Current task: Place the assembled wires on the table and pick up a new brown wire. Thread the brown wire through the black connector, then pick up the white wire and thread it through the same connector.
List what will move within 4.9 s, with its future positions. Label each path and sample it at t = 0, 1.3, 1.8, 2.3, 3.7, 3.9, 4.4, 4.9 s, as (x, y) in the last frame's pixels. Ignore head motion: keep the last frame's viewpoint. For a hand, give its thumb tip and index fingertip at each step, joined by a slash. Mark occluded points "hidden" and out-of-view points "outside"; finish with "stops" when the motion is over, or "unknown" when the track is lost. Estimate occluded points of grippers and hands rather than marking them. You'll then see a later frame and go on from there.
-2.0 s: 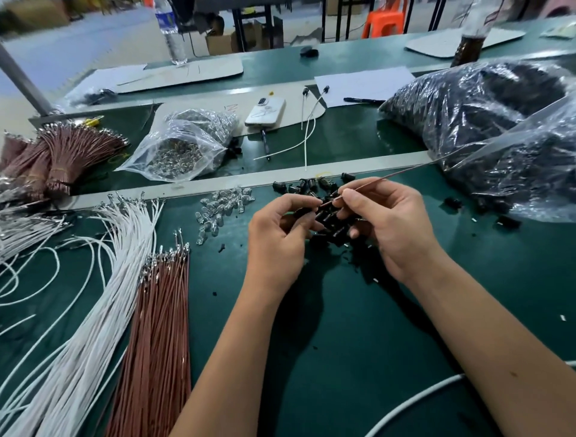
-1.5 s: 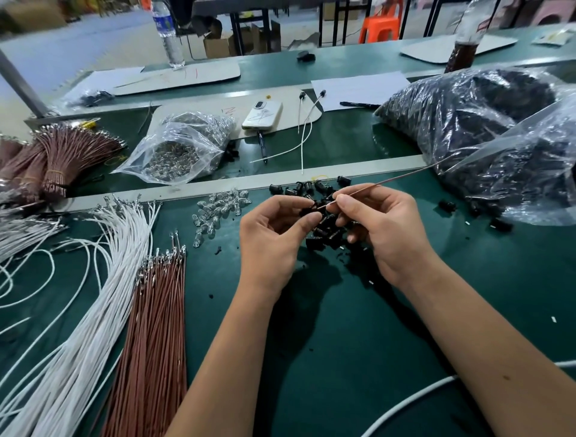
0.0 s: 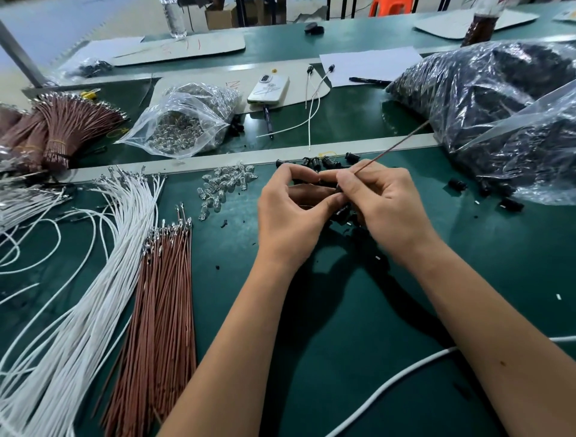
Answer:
brown wire: (383, 154) (306, 241) (255, 244) (202, 247) (349, 241) (328, 243) (310, 258) (311, 264)
black connector: (331, 187) (278, 168) (199, 168) (104, 168) (297, 173) (304, 176) (313, 181) (325, 191)
white wire: hidden hidden hidden (137, 149) (302, 188) (313, 192) (350, 163) (382, 150)
left hand: (346, 199)/(318, 183) (276, 163)/(275, 160) unknown
right hand: (343, 172)/(326, 177) (296, 238)/(303, 259) (174, 176)/(178, 190) (144, 139)/(143, 148) (323, 208)/(330, 216) (315, 208)/(321, 222) (341, 181)/(343, 189) (357, 160)/(366, 156)

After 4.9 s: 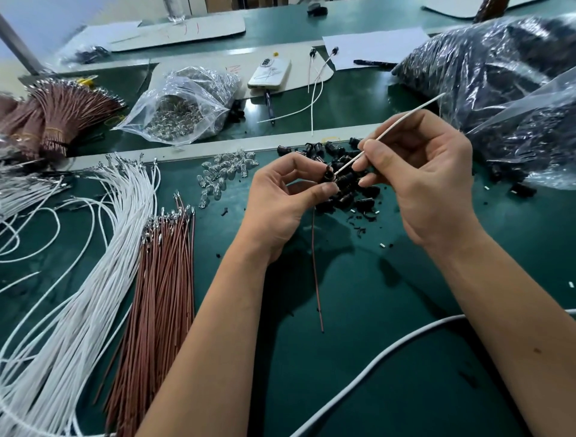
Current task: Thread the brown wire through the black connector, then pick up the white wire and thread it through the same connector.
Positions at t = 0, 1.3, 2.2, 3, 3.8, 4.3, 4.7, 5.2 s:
brown wire: (314, 252) (286, 247) (295, 259) (318, 263) (311, 248) (311, 253) (317, 257) (331, 259)
black connector: (328, 177) (336, 173) (346, 176) (346, 180) (314, 147) (303, 146) (318, 159) (327, 161)
white wire: (389, 132) (397, 135) (404, 143) (378, 133) (311, 139) (313, 198) (329, 243) (335, 259)
left hand: (334, 195)/(323, 179) (322, 186)/(326, 177) (339, 189)/(335, 180) (346, 196)/(341, 181) (316, 163)/(315, 149) (307, 161)/(303, 148) (322, 174)/(315, 160) (329, 173)/(323, 162)
right hand: (363, 143)/(372, 138) (363, 153)/(376, 152) (351, 167)/(360, 169) (350, 166)/(356, 175) (316, 253)/(322, 260) (313, 267)/(328, 291) (318, 218)/(328, 234) (320, 204)/(329, 219)

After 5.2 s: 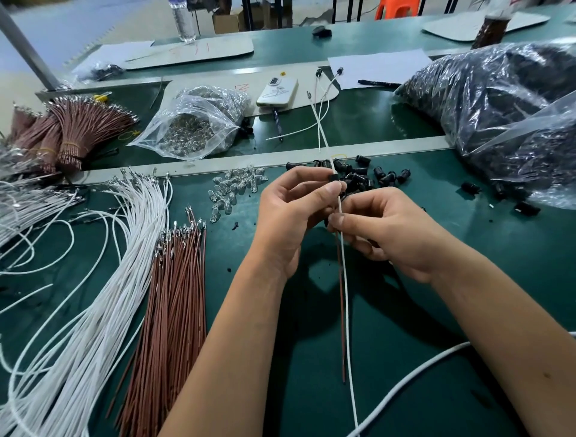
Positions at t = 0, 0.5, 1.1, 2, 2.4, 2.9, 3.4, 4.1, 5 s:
brown wire: (341, 275) (339, 271) (347, 273) (327, 255) (328, 255) (347, 272) (361, 234) (330, 220) (325, 212)
black connector: (337, 179) (340, 181) (330, 197) (320, 233) (323, 234) (339, 240) (361, 203) (320, 183) (323, 180)
white wire: (345, 275) (352, 271) (352, 273) (335, 281) (334, 288) (349, 299) (366, 303) (362, 283) (342, 288)
left hand: (339, 191)/(333, 181) (346, 195)/(340, 184) (328, 182)/(327, 186) (307, 166)/(295, 170) (312, 169)/(297, 173) (334, 181)/(322, 185) (368, 225)/(358, 213) (326, 201)/(329, 187) (332, 190)/(328, 186)
right hand: (330, 221)/(338, 235) (338, 205)/(337, 222) (337, 203)/(332, 221) (323, 247)/(325, 258) (326, 248)/(318, 249) (331, 202)/(335, 219) (366, 171)/(363, 189) (337, 220)/(341, 221) (330, 220)/(337, 231)

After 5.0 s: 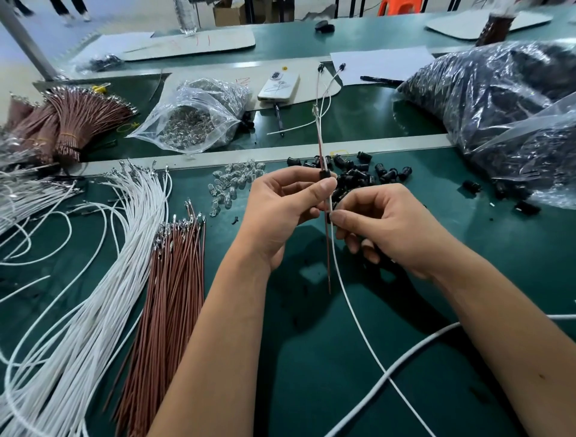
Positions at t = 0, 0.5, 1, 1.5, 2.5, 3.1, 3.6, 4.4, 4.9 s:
brown wire: (326, 207) (324, 204) (329, 201) (332, 208) (328, 198) (334, 182) (336, 175) (335, 192) (357, 209)
black connector: (325, 175) (326, 171) (332, 173) (336, 180) (332, 176) (335, 171) (337, 171) (338, 179) (340, 181)
white wire: (342, 284) (336, 286) (338, 291) (346, 304) (342, 304) (341, 312) (344, 314) (348, 322) (393, 316)
left hand: (334, 185)/(329, 181) (336, 183)/(334, 176) (336, 183)/(339, 178) (325, 172)/(334, 182) (332, 182)/(336, 177) (335, 179)/(338, 172) (342, 189)/(343, 172) (344, 198)/(343, 177) (336, 187)/(333, 178)
right hand: (331, 215)/(338, 227) (324, 227)/(330, 237) (334, 205)/(339, 214) (338, 210)/(346, 222) (333, 223)/(343, 233) (338, 197)/(340, 207) (340, 199)/(342, 200) (337, 202)/(340, 204) (350, 190)/(360, 217)

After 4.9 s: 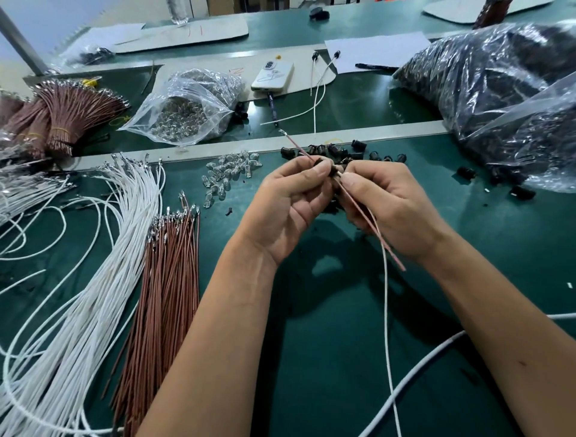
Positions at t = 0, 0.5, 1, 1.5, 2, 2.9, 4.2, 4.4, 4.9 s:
brown wire: (349, 196) (334, 191) (317, 164) (329, 175) (325, 206) (345, 208) (351, 189) (352, 191) (344, 179)
black connector: (331, 169) (326, 167) (317, 166) (326, 166) (316, 156) (329, 165) (334, 168) (336, 170) (328, 163)
white wire: (385, 302) (372, 303) (358, 301) (356, 305) (353, 300) (369, 317) (376, 330) (376, 331) (376, 325)
left hand: (327, 175)/(325, 166) (329, 174)/(332, 162) (332, 170)/(315, 174) (329, 176)/(327, 169) (327, 175)/(314, 156) (337, 190)/(330, 163) (345, 194)/(339, 169) (343, 195)/(341, 170) (337, 187)/(328, 166)
right hand: (341, 178)/(353, 205) (337, 184)/(344, 211) (332, 184)/(333, 189) (325, 185)/(329, 202) (320, 204)/(320, 206) (335, 186)/(328, 187) (342, 170)/(337, 172) (342, 173)/(337, 174) (336, 169)/(339, 175)

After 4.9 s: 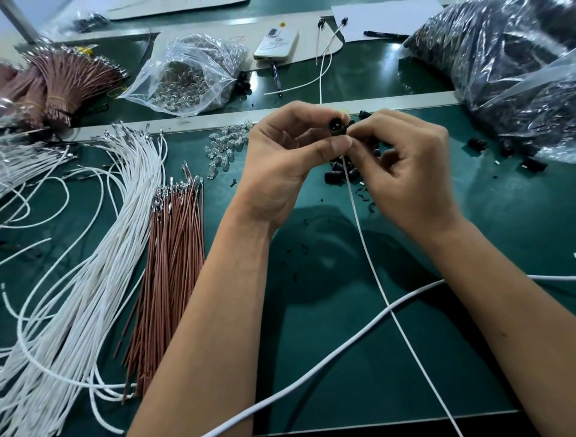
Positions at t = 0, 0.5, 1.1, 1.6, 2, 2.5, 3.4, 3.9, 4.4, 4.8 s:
brown wire: (353, 144) (354, 146) hidden hidden hidden hidden hidden (283, 199) (284, 203) (314, 231)
black connector: (337, 126) (335, 129) (338, 137) (340, 136) (340, 128) (335, 119) (321, 128) (207, 124) (209, 123) (324, 135)
white wire: (382, 290) (380, 287) (381, 292) (381, 289) (377, 283) (373, 277) (375, 274) (330, 276) (326, 276) (319, 280)
left hand: (346, 153)/(337, 129) (348, 152)/(341, 131) (350, 159)/(340, 132) (352, 158)/(341, 133) (353, 153)/(341, 122) (346, 144)/(335, 113) (332, 138)/(323, 139) (220, 124)/(213, 132) (219, 125)/(214, 133) (330, 146)/(317, 141)
right hand: (345, 134)/(348, 142) (350, 140)/(348, 147) (353, 143)/(351, 155) (356, 142)/(357, 159) (360, 126)/(357, 147) (337, 143)/(342, 153) (324, 165)/(332, 180) (245, 139)/(254, 136) (240, 136)/(248, 134) (351, 119)/(354, 122)

